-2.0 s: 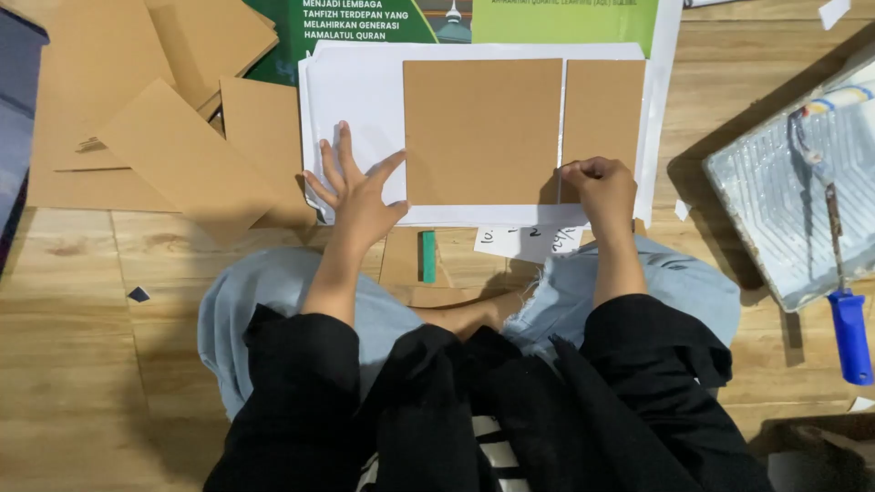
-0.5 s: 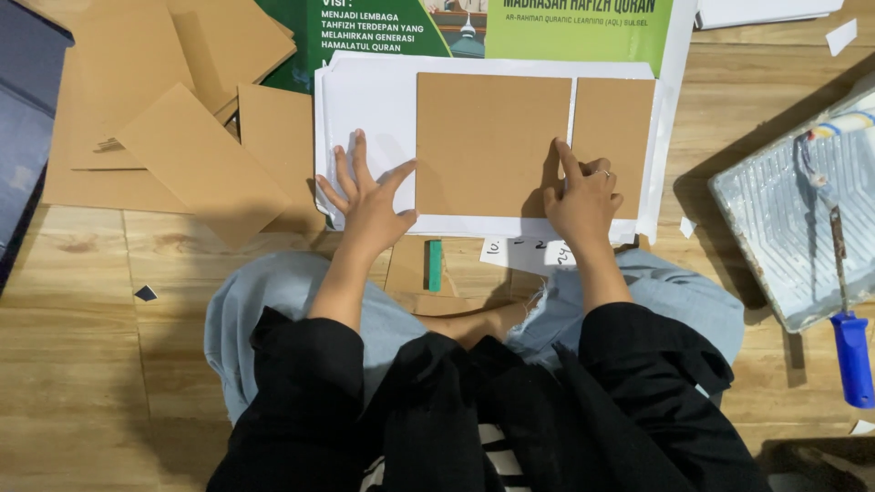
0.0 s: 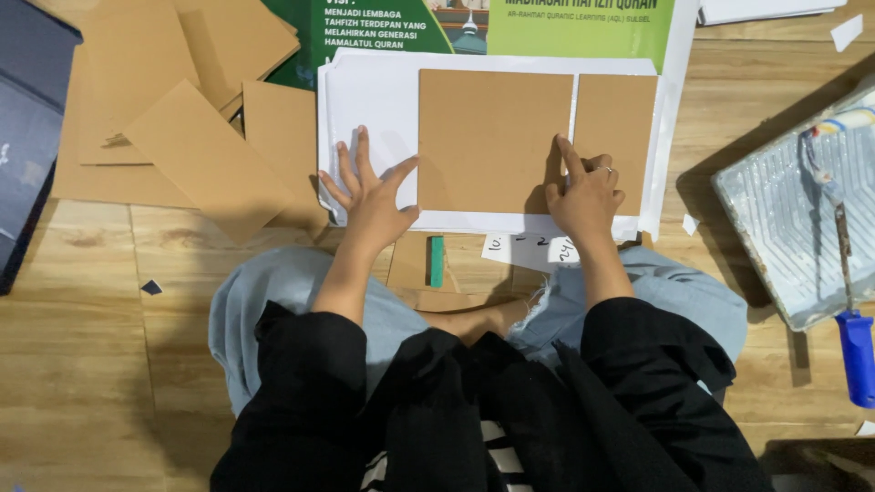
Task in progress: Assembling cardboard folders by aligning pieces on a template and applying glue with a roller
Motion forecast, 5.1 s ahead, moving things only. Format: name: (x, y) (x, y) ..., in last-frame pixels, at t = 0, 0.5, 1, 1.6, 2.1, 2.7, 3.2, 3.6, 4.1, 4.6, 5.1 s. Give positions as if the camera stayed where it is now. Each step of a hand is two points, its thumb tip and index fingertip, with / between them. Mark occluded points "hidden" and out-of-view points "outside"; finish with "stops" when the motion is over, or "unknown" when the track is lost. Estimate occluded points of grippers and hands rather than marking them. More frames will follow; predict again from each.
left hand: (415, 212)/(416, 165) (416, 210)/(417, 166) (403, 198)/(411, 174) (405, 194)/(420, 183) (408, 198)/(418, 183) (421, 221)/(416, 184) (417, 220)/(418, 185) (415, 220)/(418, 185) (414, 221)/(416, 186) (417, 220)/(416, 187) (240, 181)/(168, 194)

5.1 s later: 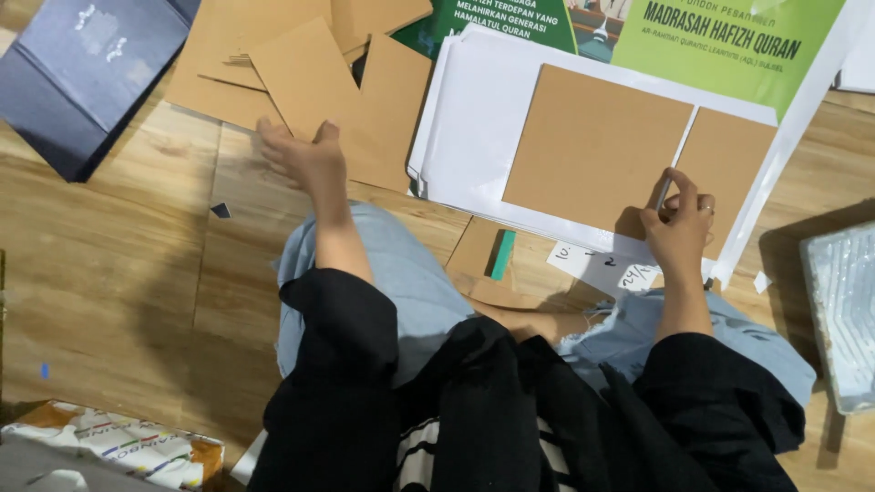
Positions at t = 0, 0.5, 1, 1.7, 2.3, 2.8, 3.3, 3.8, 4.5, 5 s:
narrow brown cardboard panel: (321, 102) (374, 80) (417, 98) (467, 96) (481, 117) stops
left hand: (333, 126)/(265, 121) (387, 105)/(371, 85) (369, 107)/(386, 94) (457, 118)/(453, 89) (466, 140)/(442, 98) (467, 145)/(441, 103) stops

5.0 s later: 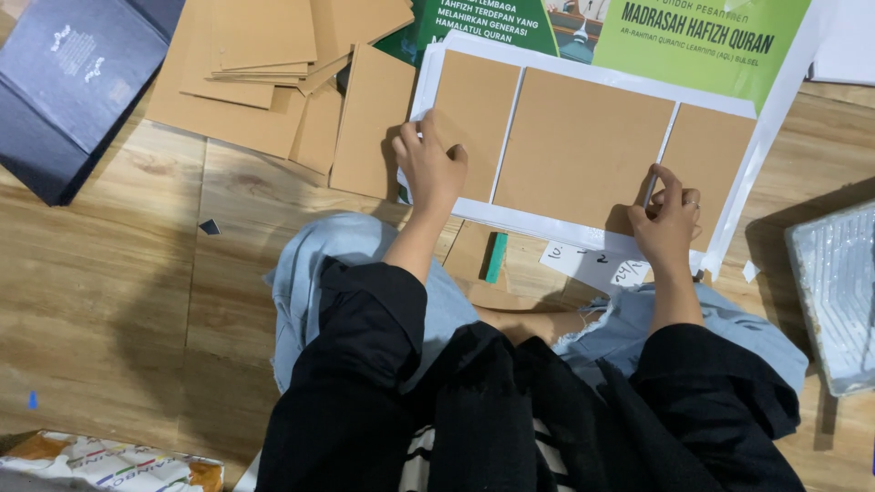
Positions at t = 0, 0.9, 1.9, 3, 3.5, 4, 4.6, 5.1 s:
left hand: (454, 151)/(428, 115) (529, 125)/(535, 86) (528, 130)/(536, 92) (532, 127)/(538, 89) (518, 129)/(518, 81) (502, 126)/(506, 85) (502, 127)/(493, 86) (502, 131)/(494, 87)
right hand: (639, 216)/(657, 171) (637, 212)/(650, 172) (623, 157)/(657, 120) (596, 125)/(617, 93) (535, 132)/(548, 94) (538, 134)/(550, 95) (537, 136)/(552, 96) (528, 134)/(550, 94)

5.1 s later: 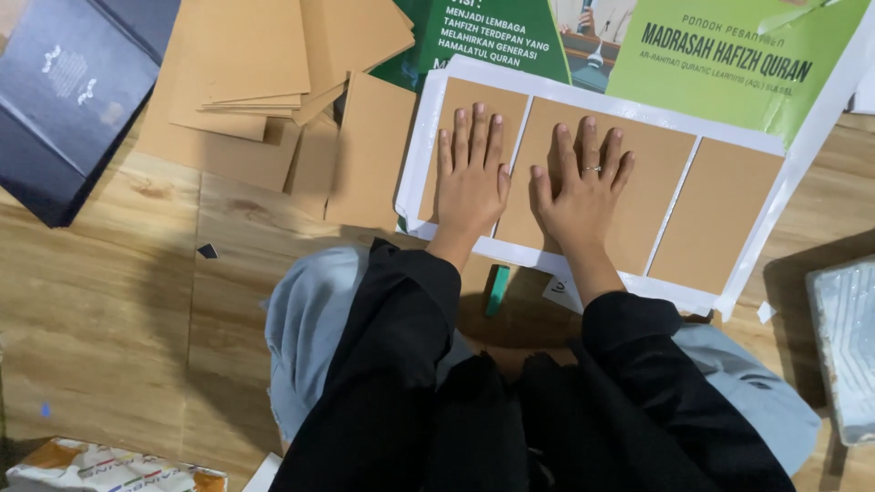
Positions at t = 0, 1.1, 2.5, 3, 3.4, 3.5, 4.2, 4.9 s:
left hand: (507, 164)/(500, 117) (520, 168)/(531, 124) (519, 162)/(529, 122) (519, 164)/(530, 122) (518, 160)/(529, 120) (517, 159)/(528, 120) (379, 184)/(379, 170) (434, 203)/(444, 182)
right hand: (535, 167)/(560, 125) (537, 143)/(545, 100) (634, 153)/(686, 123) (651, 176)/(724, 155) (632, 236)/(705, 194) (631, 237)/(706, 194) (746, 274)/(742, 278) (715, 271)/(753, 269)

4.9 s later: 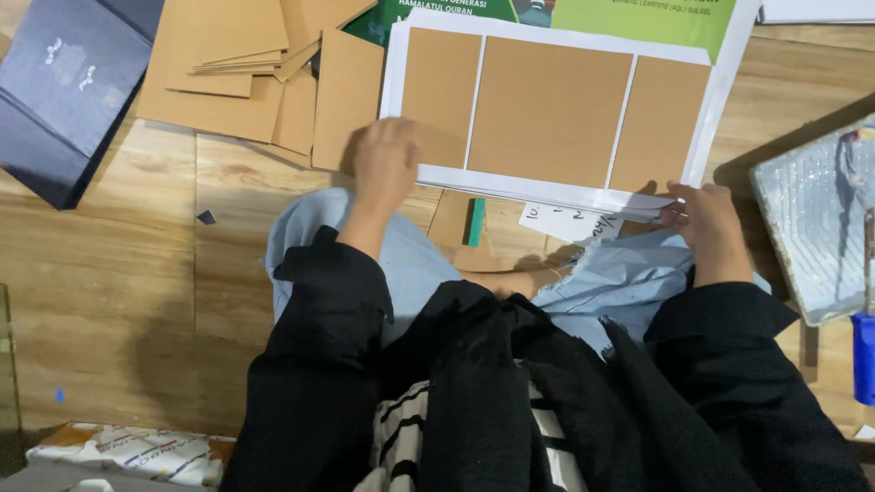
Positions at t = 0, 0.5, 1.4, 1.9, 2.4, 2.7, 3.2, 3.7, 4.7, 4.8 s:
narrow brown cardboard panel: (436, 98) (436, 98) (415, 95) stops
large square cardboard panel: (548, 112) (548, 112) (527, 121) (525, 118) (528, 114) stops
narrow brown cardboard panel: (659, 126) (659, 126) (636, 144) (637, 144) (638, 138) (633, 128) stops
white cover sheet with dark reverse: (545, 112) (544, 114) (526, 121) (525, 117) (526, 113) stops
small green scraper: (476, 223) (476, 223) (476, 223) (476, 223) (476, 223) (476, 223) (472, 224) (625, 199) (629, 191) (622, 190)
left hand: (408, 145)/(414, 125) (472, 192)/(483, 174) (456, 172)/(460, 166) (522, 176)/(523, 153) (521, 175)/(515, 150) (542, 189)/(547, 127) (539, 181)/(550, 136) stops
right hand: (668, 186)/(703, 184) (668, 190)/(707, 200) (528, 193)/(530, 173) (531, 189)/(539, 169) (525, 185)/(545, 158) (539, 164)/(548, 155) (460, 238)/(479, 214) (632, 213)/(632, 192) (643, 187)/(650, 186) (641, 183)/(649, 178)

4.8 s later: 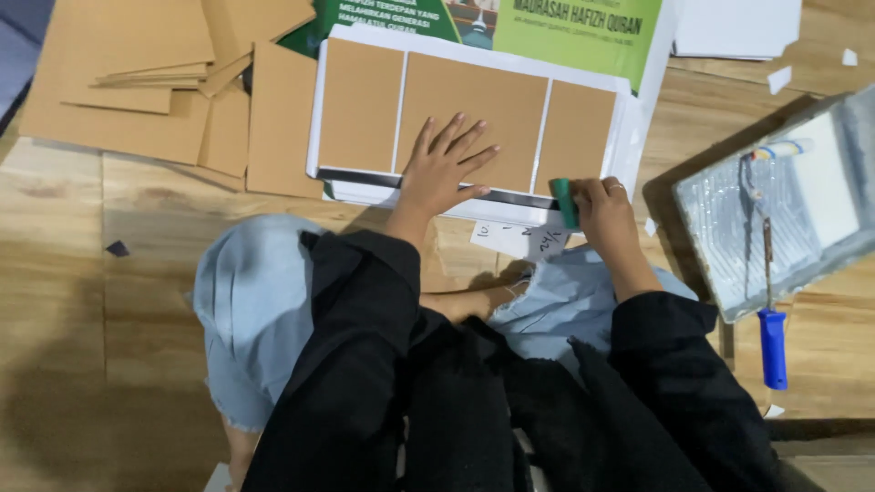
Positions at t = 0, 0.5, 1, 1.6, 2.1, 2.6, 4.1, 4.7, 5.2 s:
small green scraper: (565, 204) (512, 204) (585, 209) (469, 195) (451, 193) (384, 178) (344, 174) hidden hidden
left hand: (491, 191)/(497, 150) (490, 188)/(500, 149) (480, 172)/(495, 152) (450, 169)/(458, 144) (384, 173)/(378, 122) (371, 161)/(372, 130) (347, 127)/(367, 121) (346, 129)/(366, 122) (346, 109)/(357, 99)
right hand: (581, 196)/(588, 192) (516, 214)/(513, 202) (586, 222)/(590, 201) (474, 206)/(475, 193) (455, 204)/(455, 191) (393, 187)/(395, 176) (355, 173)/(356, 175) (339, 174)/(339, 177) (344, 167)/(347, 154)

